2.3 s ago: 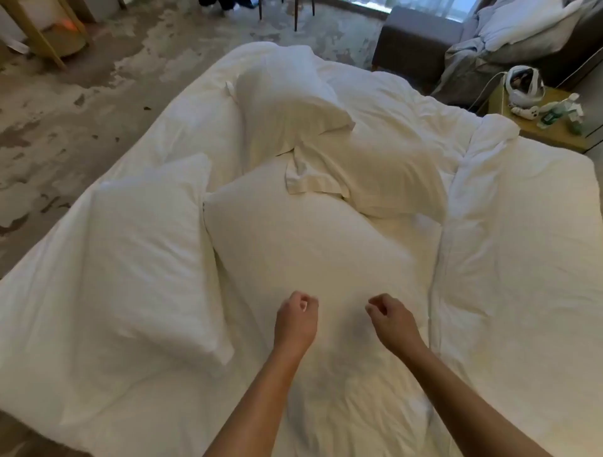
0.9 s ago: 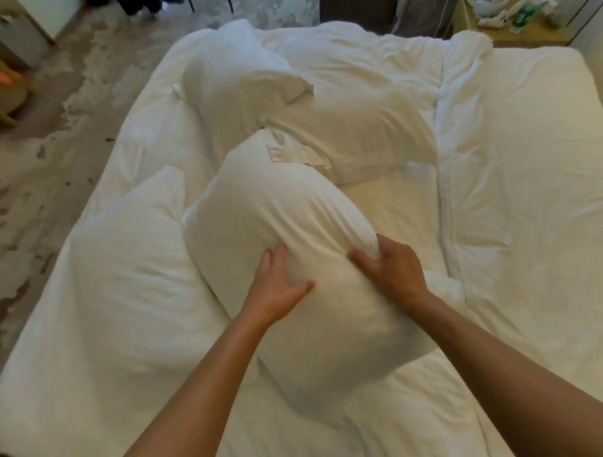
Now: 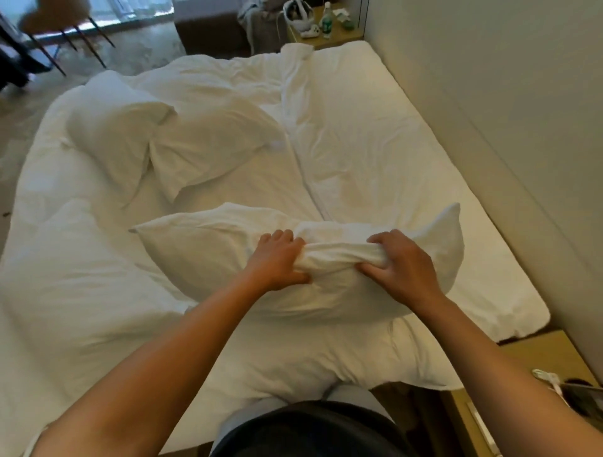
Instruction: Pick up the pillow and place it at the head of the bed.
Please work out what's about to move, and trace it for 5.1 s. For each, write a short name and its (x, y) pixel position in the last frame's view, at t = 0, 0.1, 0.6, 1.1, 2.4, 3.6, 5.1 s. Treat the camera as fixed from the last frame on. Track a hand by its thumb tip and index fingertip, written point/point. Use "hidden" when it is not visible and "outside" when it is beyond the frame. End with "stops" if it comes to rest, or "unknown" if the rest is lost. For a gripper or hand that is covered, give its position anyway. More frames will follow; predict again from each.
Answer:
large white pillow: (306, 264) (303, 266) (270, 267) (268, 271) (280, 260) (391, 294) (384, 290)
left hand: (313, 279)/(302, 248) (303, 275)/(292, 252) (246, 252)/(247, 248) (229, 231)/(231, 236) (229, 226)/(233, 233) (293, 194)/(297, 203) (339, 230)/(338, 242)
right hand: (358, 265)/(369, 245) (358, 258)/(368, 237) (318, 260)/(321, 259) (349, 256)/(350, 259) (359, 240)/(359, 231) (514, 206)/(498, 200) (493, 248)/(486, 258)

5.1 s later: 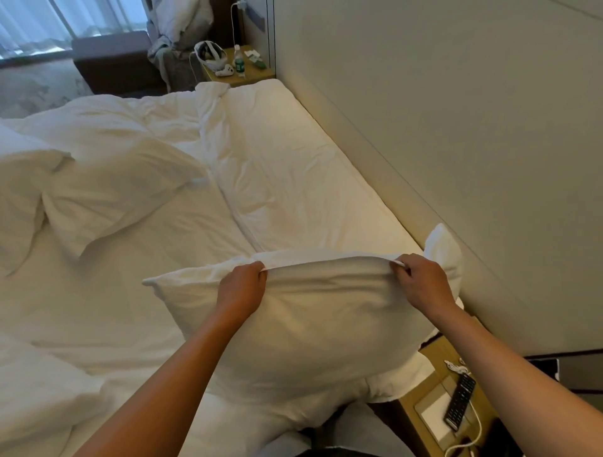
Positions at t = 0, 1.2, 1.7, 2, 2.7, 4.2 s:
large white pillow: (311, 320) (364, 254) (383, 203) (408, 197) (424, 191) (401, 184)
left hand: (259, 267)/(260, 280) (319, 194)/(320, 204) (340, 123)/(346, 132) (373, 100)/(374, 107) (391, 182)/(383, 169) (382, 181)/(361, 151)
right hand: (396, 262)/(394, 272) (455, 234)/(441, 232) (489, 173)/(474, 171) (513, 170)/(498, 180) (450, 186)/(463, 177) (412, 138)/(419, 148)

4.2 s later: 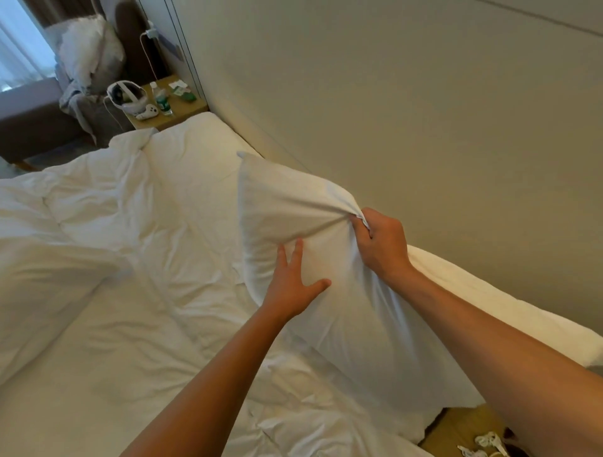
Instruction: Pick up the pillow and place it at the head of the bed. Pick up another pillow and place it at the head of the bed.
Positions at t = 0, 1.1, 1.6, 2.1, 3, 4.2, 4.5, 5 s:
large white pillow: (353, 292) (359, 251) (378, 234) (387, 237) (388, 246) hidden hidden hidden
left hand: (330, 279)/(296, 237) (355, 288)/(326, 257) (384, 273)/(344, 233) (387, 273)/(350, 234) (385, 298)/(362, 272) outside outside outside
right hand: (357, 218)/(368, 235) (376, 242)/(391, 246) (394, 211)/(397, 228) (404, 240)/(416, 256) (411, 260)/(416, 234) outside outside outside

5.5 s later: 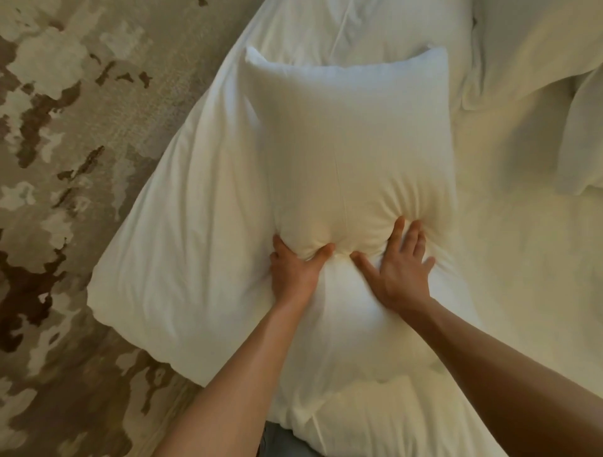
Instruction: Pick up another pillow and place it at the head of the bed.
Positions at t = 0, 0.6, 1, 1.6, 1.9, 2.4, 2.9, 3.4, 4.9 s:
white pillow: (353, 221) (382, 247) (491, 367) outside outside outside outside outside outside
left hand: (336, 247)/(279, 236) (391, 268)/(351, 241) (534, 452)/(484, 359) outside outside outside outside outside outside
right hand: (356, 252)/(405, 220) (422, 272)/(448, 241) (573, 430)/outside outside outside outside outside outside unknown

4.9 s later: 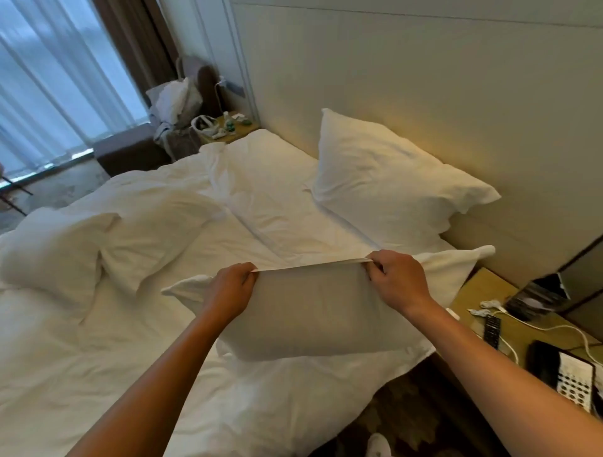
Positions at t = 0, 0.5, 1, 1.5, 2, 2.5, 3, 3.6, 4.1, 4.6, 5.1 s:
white pillow: (320, 309) (381, 271) (369, 247) (372, 248) (364, 237) (353, 209) (347, 223) (337, 228) (334, 218) (343, 215) (343, 217)
left hand: (251, 272)/(259, 279) (340, 207)/(343, 212) (330, 192)/(333, 199) (339, 202)/(340, 204) (334, 179)/(334, 187) (327, 139)/(329, 144) (335, 201)/(326, 197) (323, 215)/(322, 208) (322, 193)/(310, 185) (343, 204)/(329, 198) (349, 198)/(324, 196)
right hand: (368, 262)/(370, 276) (453, 221)/(466, 237) (416, 210)/(420, 223) (419, 213)/(419, 220) (414, 203)/(415, 213) (394, 181)/(392, 192) (362, 197)/(368, 189) (338, 201)/(344, 203) (329, 182)/(333, 187) (357, 183)/(361, 182) (367, 185)/(372, 191)

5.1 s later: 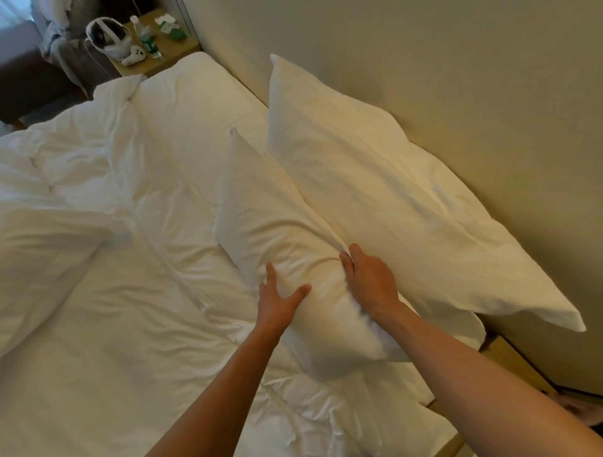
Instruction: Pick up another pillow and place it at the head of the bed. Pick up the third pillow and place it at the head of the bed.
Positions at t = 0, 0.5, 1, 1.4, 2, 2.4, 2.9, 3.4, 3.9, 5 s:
white pillow: (306, 269) (332, 249) (323, 256) (326, 261) (323, 261) (323, 261) hidden hidden hidden hidden
left hand: (310, 283)/(268, 260) (351, 253)/(309, 231) (341, 277)/(306, 238) (360, 302)/(325, 269) (293, 392)/(289, 378) outside unknown
right hand: (345, 252)/(353, 259) (383, 224)/(392, 233) (379, 263)/(400, 272) (405, 293)/(412, 284) (370, 366)/(367, 335) outside unknown

